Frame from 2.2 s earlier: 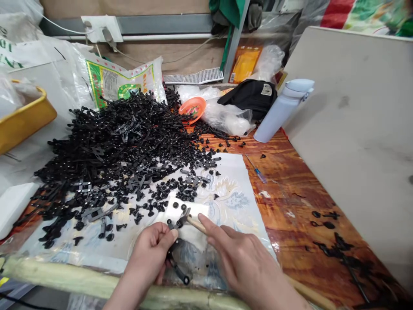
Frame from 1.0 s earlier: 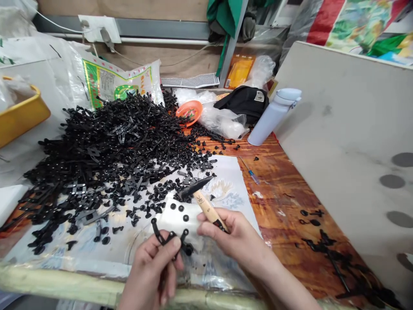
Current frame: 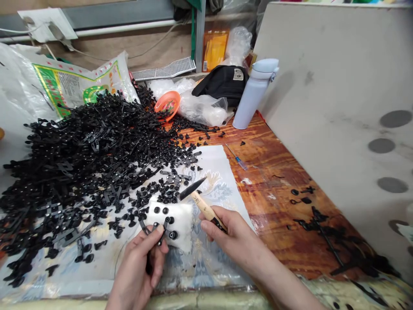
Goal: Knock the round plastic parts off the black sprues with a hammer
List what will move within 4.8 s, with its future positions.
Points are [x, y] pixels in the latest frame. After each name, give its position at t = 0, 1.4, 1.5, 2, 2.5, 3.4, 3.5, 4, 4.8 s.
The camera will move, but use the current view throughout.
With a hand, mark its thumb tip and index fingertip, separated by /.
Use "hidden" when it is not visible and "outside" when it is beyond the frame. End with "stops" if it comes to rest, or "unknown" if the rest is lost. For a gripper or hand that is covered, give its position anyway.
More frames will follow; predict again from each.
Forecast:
wooden-handled hammer: [206, 210] [194, 210] [189, 202] [172, 219] [163, 213] [182, 211] [176, 217] [175, 230] [152, 210]
black branched plastic frame: [157, 234] [154, 234] [161, 242] [154, 279] [139, 265] [150, 261] [150, 261] [150, 264] [138, 256]
left hand: [163, 223]/[164, 249] [167, 226]/[160, 250] [173, 237]/[165, 257] [151, 271]/[156, 259] [135, 246]/[139, 255] [153, 250]/[152, 253] [153, 249]/[152, 254] [154, 245]/[150, 254] [141, 248]/[138, 270]
right hand: [202, 223]/[200, 226] [192, 224]/[185, 210] [178, 222]/[181, 218] [154, 236]/[166, 235] [166, 226]/[163, 229] [184, 222]/[180, 224] [186, 227]/[174, 215] [192, 247]/[172, 218] [160, 219]/[159, 224]

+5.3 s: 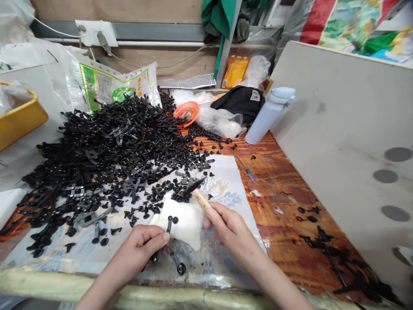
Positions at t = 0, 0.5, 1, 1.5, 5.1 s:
wooden-handled hammer: [203, 203] [207, 209] [206, 211] [205, 212] hidden
left hand: [172, 233]/[163, 256] [179, 230]/[167, 252] [177, 230]/[165, 250] [178, 231]/[164, 250] [151, 214]/[162, 207]
right hand: [202, 211]/[204, 223] [212, 215]/[213, 233] [211, 218]/[213, 236] [211, 221]/[212, 238] [190, 186]/[188, 188]

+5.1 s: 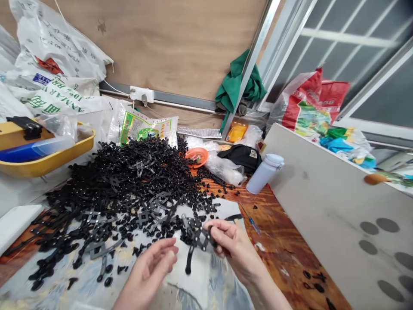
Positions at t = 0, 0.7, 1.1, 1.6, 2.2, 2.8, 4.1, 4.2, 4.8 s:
wooden-handled hammer: hidden [259, 269] [259, 269] [259, 269] [259, 269] [259, 269] [259, 269] [259, 269] [252, 247]
black branched plastic frame: [201, 239] [177, 278] [162, 303] [164, 305] [162, 306] [163, 306] [162, 309] [162, 306] [183, 307]
handful of small black round parts: hidden hidden [183, 227] [186, 254] stops
right hand: [210, 226]/[204, 228] [198, 251]/[193, 258] [185, 229]/[182, 227] [199, 244]/[192, 238] [197, 269]/[192, 275] [193, 257]/[193, 266] [185, 261]/[179, 261] [193, 258]/[188, 256] [253, 245]/[251, 245]

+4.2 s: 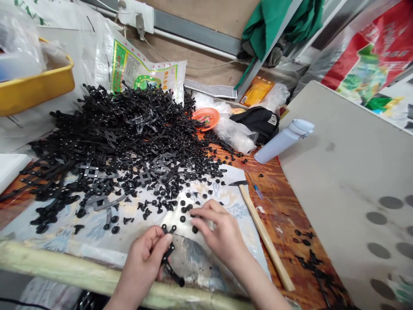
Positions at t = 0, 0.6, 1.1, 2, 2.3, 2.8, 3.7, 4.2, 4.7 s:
wooden-handled hammer: [263, 233] [253, 209] [251, 231] [244, 235] [244, 233] [240, 234] [224, 235] [220, 236] [216, 220]
black branched plastic frame: [168, 254] [188, 256] [194, 253] [197, 253] [197, 251] [197, 253] [191, 260] [188, 260] [195, 279]
left hand: [172, 233]/[165, 250] [195, 229]/[187, 250] [199, 226]/[189, 244] [203, 228]/[190, 245] [204, 229]/[193, 246] [205, 229]/[193, 246] [199, 231]/[187, 243] [195, 231]/[185, 243] [208, 250]/[195, 258]
right hand: [199, 217]/[193, 214] [254, 208]/[251, 207] [252, 238]/[247, 246] [252, 248]/[238, 224] [250, 245]/[238, 222] [248, 246]/[233, 225] [240, 253]/[226, 225] [239, 254]/[224, 225] [212, 237]/[221, 242]

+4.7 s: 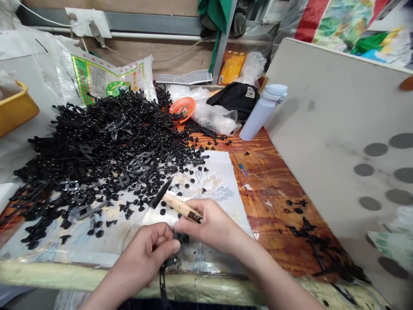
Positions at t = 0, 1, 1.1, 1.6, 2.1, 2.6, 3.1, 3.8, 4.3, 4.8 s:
wooden-handled hammer: [183, 208] [224, 207] [224, 208] [224, 207] [198, 219] [203, 213] [218, 196] [195, 208] [200, 201] [174, 220]
black branched plastic frame: [164, 267] [169, 225] [170, 225] [172, 224] [170, 224] [169, 223] [169, 223] [172, 253] [171, 256] [157, 248]
left hand: [181, 238]/[169, 248] [176, 214]/[176, 239] [177, 215]/[177, 239] [180, 214]/[178, 238] [179, 214]/[175, 239] [179, 215]/[174, 239] [177, 217]/[173, 243] [168, 271]/[167, 247] [175, 238]/[178, 255] [159, 229]/[159, 242]
right hand: [181, 225]/[190, 229] [233, 217]/[226, 209] [232, 217]/[226, 209] [233, 219]/[224, 204] [217, 230]/[202, 206] [216, 228]/[201, 205] [213, 203]/[209, 209] [182, 220]/[186, 221] [187, 214]/[189, 215] [183, 225]/[174, 228]

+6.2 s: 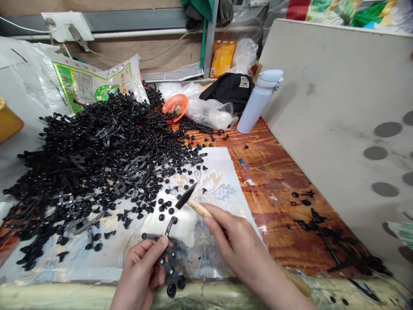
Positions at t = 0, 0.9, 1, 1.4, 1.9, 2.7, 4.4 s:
wooden-handled hammer: [201, 210] [183, 221] [189, 223] [195, 218] [196, 213] [185, 211] [217, 186]
black branched plastic frame: [167, 255] [164, 257] [159, 253] [150, 243] [148, 242] [152, 241] hidden
left hand: [170, 234]/[171, 248] [165, 230]/[163, 250] [162, 230]/[157, 250] [154, 228]/[143, 248] [153, 226]/[144, 246] [157, 229]/[146, 249] unknown
right hand: [207, 219]/[199, 212] [202, 234]/[186, 215] [204, 233]/[188, 215] [211, 228]/[198, 209] [212, 226]/[199, 209] [204, 223]/[188, 201] [217, 187]/[216, 174]

